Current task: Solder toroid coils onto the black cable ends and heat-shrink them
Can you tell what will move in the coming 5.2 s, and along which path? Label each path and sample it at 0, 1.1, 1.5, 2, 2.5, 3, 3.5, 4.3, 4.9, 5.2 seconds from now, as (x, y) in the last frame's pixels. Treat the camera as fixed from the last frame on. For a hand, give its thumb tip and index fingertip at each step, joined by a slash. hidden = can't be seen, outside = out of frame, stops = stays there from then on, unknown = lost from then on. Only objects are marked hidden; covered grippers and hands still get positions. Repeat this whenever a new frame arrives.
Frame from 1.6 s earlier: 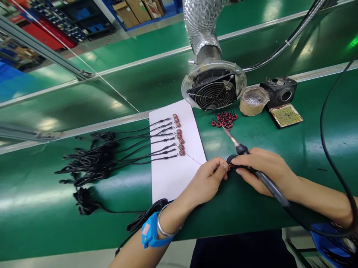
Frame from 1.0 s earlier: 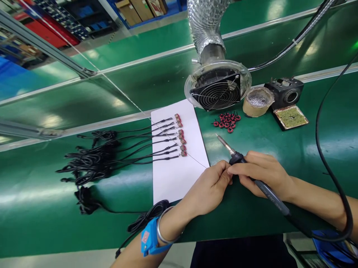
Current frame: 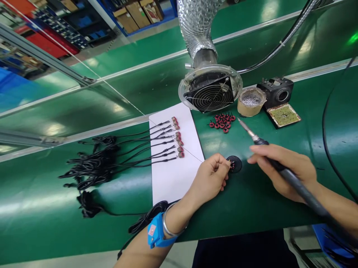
soldering iron: (280, 168) (289, 181) (293, 181) (296, 170) (263, 159) (253, 173) (262, 163) (261, 174) (259, 171) (262, 169)
red toroid coil: (233, 165) (233, 165) (233, 165) (233, 165) (230, 167) (230, 166) (246, 177) hidden hidden hidden
thin solder wire: (141, 113) (144, 117) (146, 117) (144, 117) (144, 116) (142, 113) (133, 99) (149, 92) (144, 97) (142, 99)
left hand: (231, 161)/(226, 170) (229, 162)/(227, 171) (230, 163)/(227, 172) (230, 163)/(227, 172) (230, 179)/(228, 176) (229, 180)/(229, 168) (231, 180)/(233, 176) (233, 183)/(240, 180) stops
right hand: (258, 162)/(248, 153) (269, 178)/(257, 171) (273, 179)/(261, 172) (273, 162)/(264, 153) (248, 156)/(243, 152) (238, 168)/(234, 166) (246, 180)/(243, 162) (246, 181)/(236, 172) (245, 182)/(235, 168) (247, 180)/(236, 167)

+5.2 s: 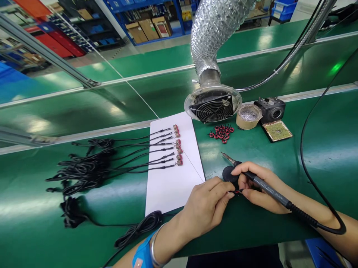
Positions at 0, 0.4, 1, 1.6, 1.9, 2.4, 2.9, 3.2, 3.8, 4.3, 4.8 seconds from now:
soldering iron: (257, 181) (257, 182) (258, 185) (258, 185) (258, 182) (260, 185) (258, 185) (258, 183) (261, 184) (260, 184) (265, 185)

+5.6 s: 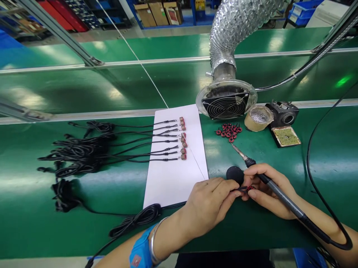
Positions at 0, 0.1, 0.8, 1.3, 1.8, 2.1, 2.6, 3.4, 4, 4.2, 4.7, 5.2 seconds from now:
soldering iron: (267, 182) (268, 183) (275, 195) (238, 190) (207, 186) (188, 172) (191, 175) (239, 144) (250, 178) (249, 180) (247, 182) (249, 178)
bundled black cable: (140, 219) (140, 219) (135, 220) (162, 205) (38, 206) (71, 168) (74, 175) stops
bundled black cable: (65, 196) (65, 196) (65, 196) (65, 196) (65, 196) (65, 196) (53, 200) (99, 211) (107, 209) stops
red toroid coil: (251, 189) (250, 191) hidden hidden hidden hidden (182, 161) stops
thin solder wire: (162, 99) (164, 99) (161, 91) (106, 93) outside (19, 114) (54, 105) (137, 81) (159, 105) (155, 110) (153, 122) (147, 111)
left hand: (237, 192)/(238, 189) (237, 192)/(239, 187) (242, 192)/(241, 190) (149, 226)/(147, 213) outside (47, 179)/(63, 161) (98, 226)/(102, 235) (177, 216)/(193, 215) (224, 179)/(230, 174) (223, 186)/(229, 179) (223, 186)/(229, 175) (224, 183)/(229, 177)
right hand: (250, 191)/(247, 176) (248, 194)/(247, 180) (256, 193)/(251, 195) unknown

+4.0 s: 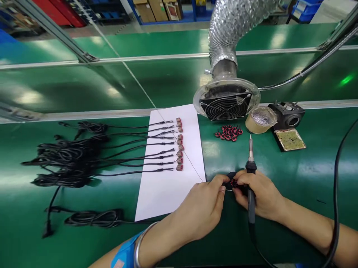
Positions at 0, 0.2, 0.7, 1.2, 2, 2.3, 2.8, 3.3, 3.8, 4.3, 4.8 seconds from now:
soldering iron: (251, 186) (250, 189) (248, 190) (250, 186) (258, 179) (257, 181) (249, 190) (259, 197) (254, 205) (259, 186) (255, 188)
thin solder wire: (153, 105) (148, 110) (146, 124) (138, 112) (162, 95) (157, 99) (157, 102) (163, 100) (177, 95) (178, 100) (190, 91)
left hand: (223, 187)/(230, 180) (221, 194)/(228, 186) (221, 194)/(229, 181) (222, 191)/(229, 184) (238, 175)/(225, 191) (228, 176)/(226, 187) (237, 187)/(225, 200) (236, 186)/(227, 198) (219, 188)/(228, 188) (226, 192)/(228, 186) (226, 187)/(234, 188)
right hand: (239, 187)/(237, 186) (240, 188)/(236, 186) (237, 186)/(235, 186) (238, 186)/(233, 179) (243, 179)/(241, 169) (240, 180)/(239, 171) (244, 184)/(230, 180) (251, 191)/(241, 188) (248, 201)/(235, 196) (247, 182)/(243, 172) (241, 182)/(239, 174)

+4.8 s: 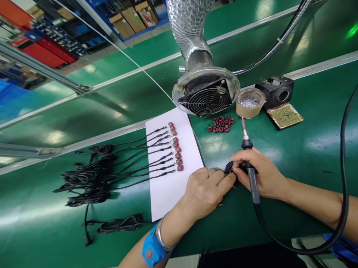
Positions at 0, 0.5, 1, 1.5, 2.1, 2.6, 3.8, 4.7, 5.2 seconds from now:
soldering iron: (251, 171) (251, 171) (253, 170) (261, 174) (256, 170) (255, 179) (255, 179) (246, 185) (257, 181)
bundled black cable: (121, 224) (121, 224) (121, 225) (121, 209) (135, 207) (137, 206) stops
thin solder wire: (165, 92) (162, 104) (139, 116) (110, 102) (140, 82) (126, 105) (137, 94) (135, 96) (126, 109)
left hand: (224, 177)/(234, 175) (223, 174)/(225, 169) (203, 214)/(206, 219) (181, 202)/(190, 194) (221, 175)/(229, 179) (225, 176)/(230, 183) (233, 179)/(228, 185) (231, 181)/(233, 187) (230, 176)/(229, 184)
right hand: (239, 168)/(233, 162) (239, 168)/(233, 161) (240, 167)/(233, 163) (238, 173)/(236, 162) (236, 174)/(234, 161) (235, 175)/(232, 176) (237, 177)/(232, 175) (234, 182)/(220, 185) (239, 176)/(227, 176)

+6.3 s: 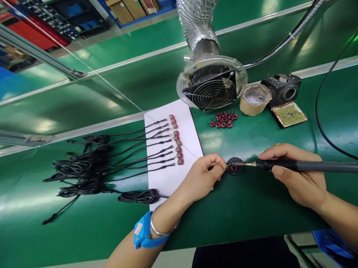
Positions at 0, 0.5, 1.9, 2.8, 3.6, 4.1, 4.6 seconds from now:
soldering iron: (294, 165) (292, 166) (294, 191) (295, 180) (253, 182) (254, 182) (257, 178)
left hand: (226, 166)/(224, 171) (225, 166)/(224, 172) (225, 166)/(223, 172) (225, 166)/(222, 173) (229, 170)/(226, 181) (228, 169)/(222, 180) (228, 166)/(224, 178)
right hand: (270, 164)/(262, 161) (271, 164)/(262, 163) (275, 188)/(258, 179) (274, 178)/(261, 162) (241, 172)/(228, 169) (242, 174)/(230, 171) (245, 170)/(233, 166)

